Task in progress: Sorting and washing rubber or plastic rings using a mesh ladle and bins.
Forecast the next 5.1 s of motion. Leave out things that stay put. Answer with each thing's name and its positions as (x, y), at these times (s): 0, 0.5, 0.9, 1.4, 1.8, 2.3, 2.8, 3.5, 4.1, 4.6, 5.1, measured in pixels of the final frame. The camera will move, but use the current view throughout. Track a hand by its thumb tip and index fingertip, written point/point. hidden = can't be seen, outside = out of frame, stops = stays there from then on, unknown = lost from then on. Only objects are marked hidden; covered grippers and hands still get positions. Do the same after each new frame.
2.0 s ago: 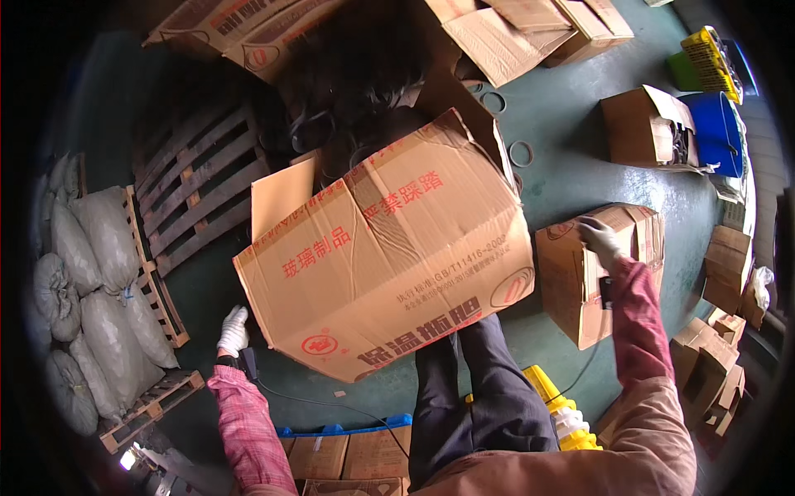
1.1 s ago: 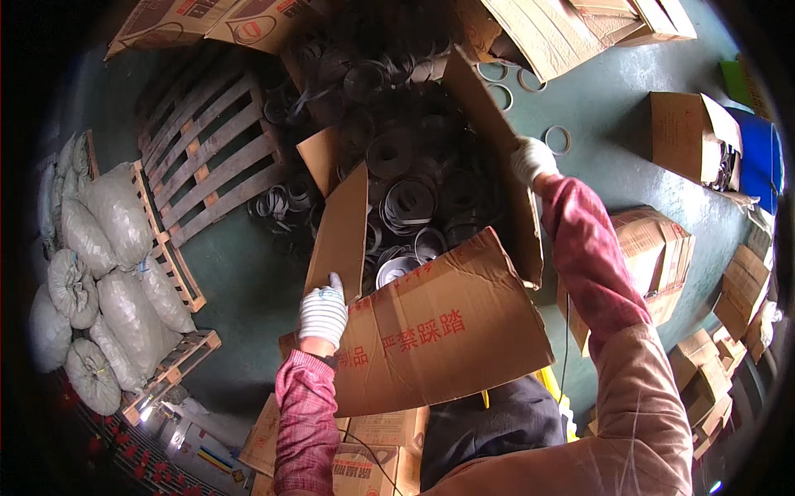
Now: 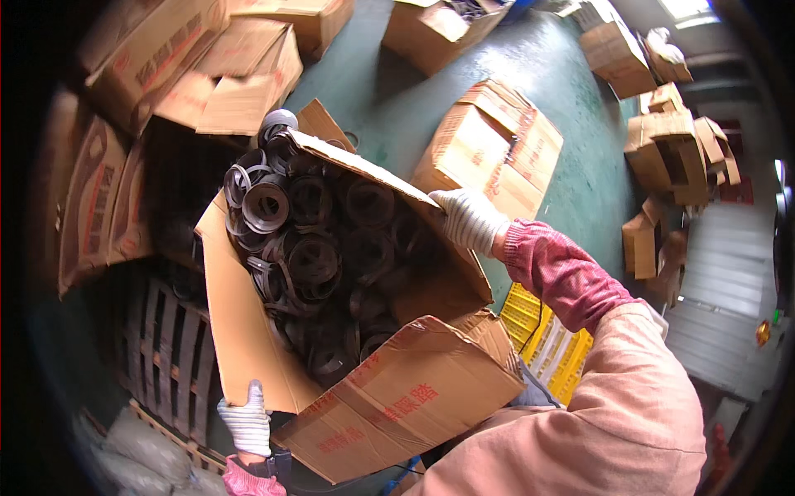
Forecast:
large open cardboard box of rings with red lettering: (360, 304) (452, 231) (593, 170) (578, 177) (595, 166) (603, 180) (596, 162) (588, 165) (611, 154) (618, 121) (579, 79)
left hand: (255, 382)/(252, 387) (287, 402)/(233, 364) (676, 168)/(655, 154) (630, 135)/(612, 130) (647, 136)/(642, 133) (640, 158)/(627, 149) (627, 121)/(618, 118) (627, 133)/(624, 136) (637, 136)/(627, 134) (634, 128)/(621, 123) (596, 67)/(589, 70)
right hand: (437, 210)/(434, 209) (635, 167)/(629, 165) (685, 142)/(679, 141) (659, 148)/(656, 148) (649, 135)/(647, 136) (641, 123)/(640, 126) (641, 111)/(637, 112) (639, 113)/(637, 112) (643, 109)/(642, 110) (646, 75)/(645, 76) (598, 32)/(597, 34)

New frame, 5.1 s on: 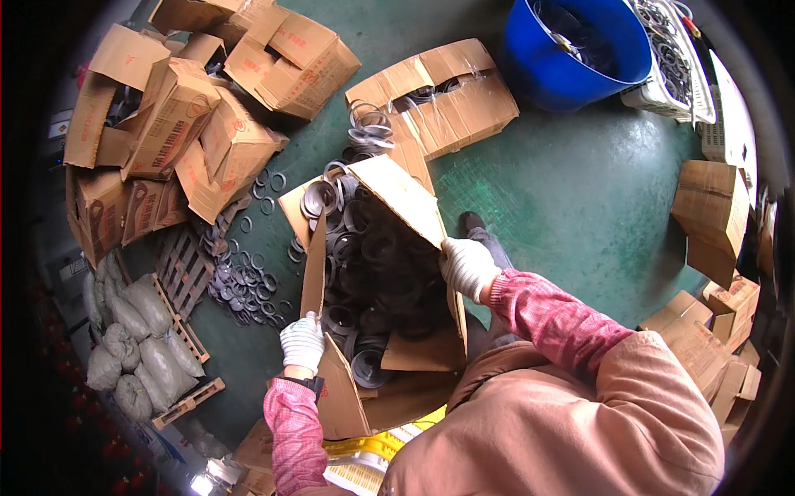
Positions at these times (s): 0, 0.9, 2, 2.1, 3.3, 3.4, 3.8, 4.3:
large open cardboard box of rings with red lettering: (379, 298) (386, 284) (407, 285) (407, 284) (389, 277) (389, 275) (365, 262) (365, 262)
left hand: (318, 321)/(312, 319) (328, 281)/(329, 277) (362, 296)/(359, 289) (363, 292)/(361, 284) (342, 203)/(331, 205) (338, 197)/(331, 198) (359, 180)/(351, 171) (450, 282)/(439, 265)
right hand: (447, 255)/(446, 257) (447, 255)/(466, 259) (506, 264)/(507, 266) (502, 262)/(505, 262) (483, 231)/(496, 230) (485, 229)/(500, 230) (526, 220)/(541, 227) (599, 290)/(599, 292)

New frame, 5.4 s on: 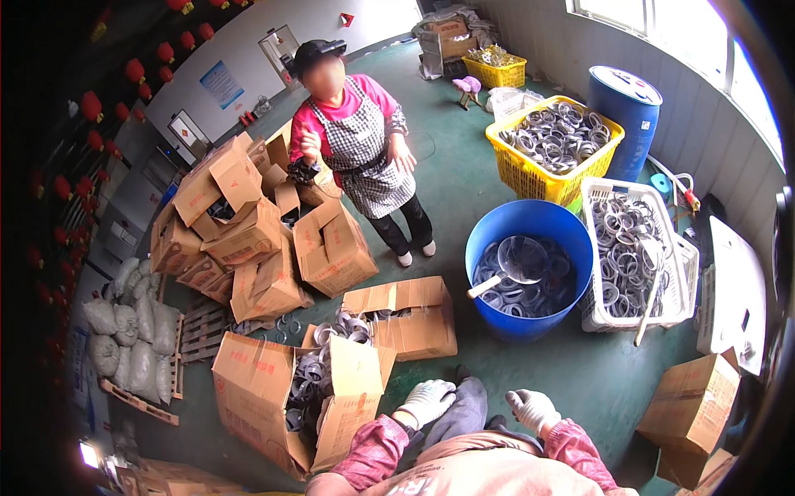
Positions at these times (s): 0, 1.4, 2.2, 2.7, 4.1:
left hand: (454, 396)/(452, 388) (409, 346)/(406, 351) (403, 395)/(403, 403) (413, 384)/(414, 390) (388, 337)/(389, 337)
right hand: (511, 396)/(514, 398) (504, 270)/(504, 286) (471, 306)/(471, 317) (477, 283)/(480, 289) (483, 271)/(487, 272)

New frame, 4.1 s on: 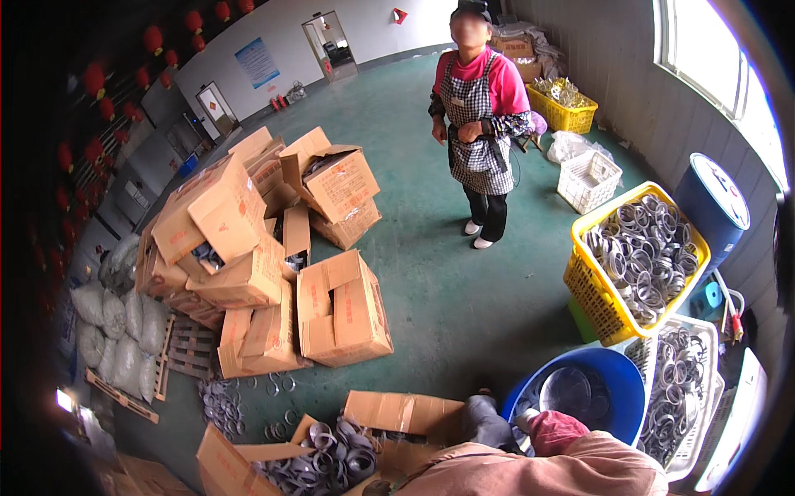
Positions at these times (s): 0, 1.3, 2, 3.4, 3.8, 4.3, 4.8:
metal mesh ladle with wooden handle: (559, 399) (576, 360) (583, 376) hidden (576, 356) (599, 406) (628, 428)
left hand: (396, 479)/(397, 476) (415, 241)/(414, 245) (519, 224)/(515, 227) (440, 244)/(436, 249) (429, 254)/(424, 257) (543, 262)/(540, 265) (610, 301)/(606, 303)
right hand: (521, 416)/(525, 416) (559, 357)/(558, 361) (541, 394)/(545, 416) (552, 265)/(549, 272) (581, 323)/(579, 330) (594, 413)/(591, 417) (618, 439)/(620, 441)

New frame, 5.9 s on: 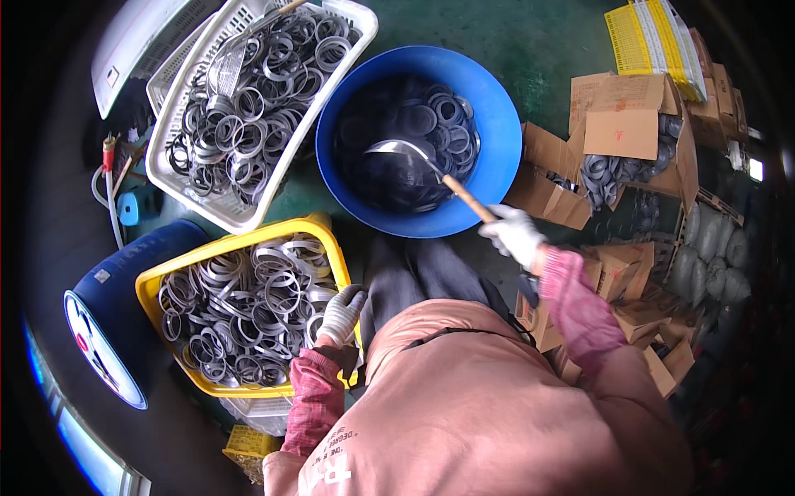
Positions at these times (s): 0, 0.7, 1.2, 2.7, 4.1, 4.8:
metal mesh ladle with wooden handle: (435, 171) (449, 134) (493, 131) (532, 148) (506, 143) (448, 122)
left hand: (364, 295)/(365, 290) (362, 297)/(362, 292) (386, 285)/(383, 282) (425, 247)/(427, 245) (392, 296)/(390, 294) (454, 220)/(450, 220)
right hand: (484, 231)/(481, 214) (492, 173)/(492, 180) (510, 166)/(511, 172) (573, 192)/(566, 190) (560, 210)/(558, 195) (482, 191)/(478, 155)

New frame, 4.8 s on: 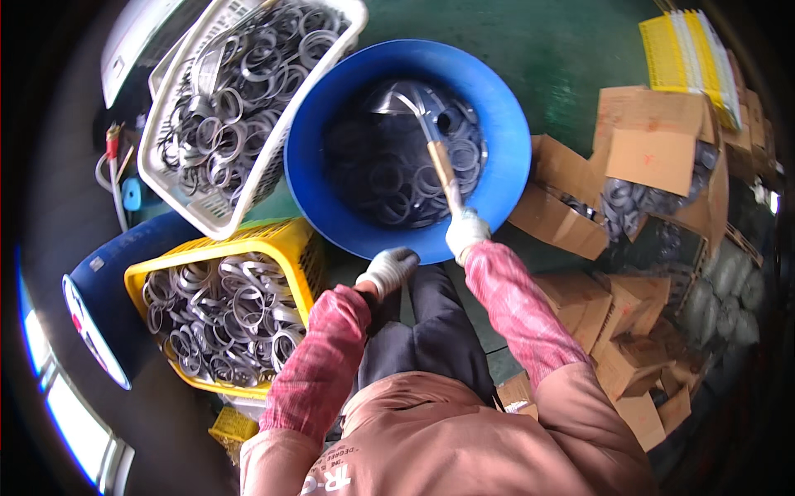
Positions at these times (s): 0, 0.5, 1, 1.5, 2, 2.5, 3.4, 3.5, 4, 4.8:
metal mesh ladle with wooden handle: (429, 136) (474, 170) (473, 108) (476, 155) (435, 169) (391, 124) (459, 184) (464, 190) (383, 142) (469, 192)
left hand: (417, 259)/(416, 257) (506, 198)/(503, 205) (489, 128)/(485, 134) (492, 185)/(490, 187) (476, 200)/(475, 211) (407, 122)/(409, 127) (492, 213)/(486, 219) (495, 219)/(489, 225) (406, 143)/(409, 149) (497, 218)/(490, 222)
right hand: (459, 224)/(458, 180) (504, 304)/(512, 266) (505, 188)/(503, 170) (471, 250)/(484, 225) (480, 306)/(494, 254) (451, 173)/(444, 154) (504, 299)/(503, 275) (506, 307)/(507, 282) (445, 186)/(439, 165) (510, 297)/(511, 272)

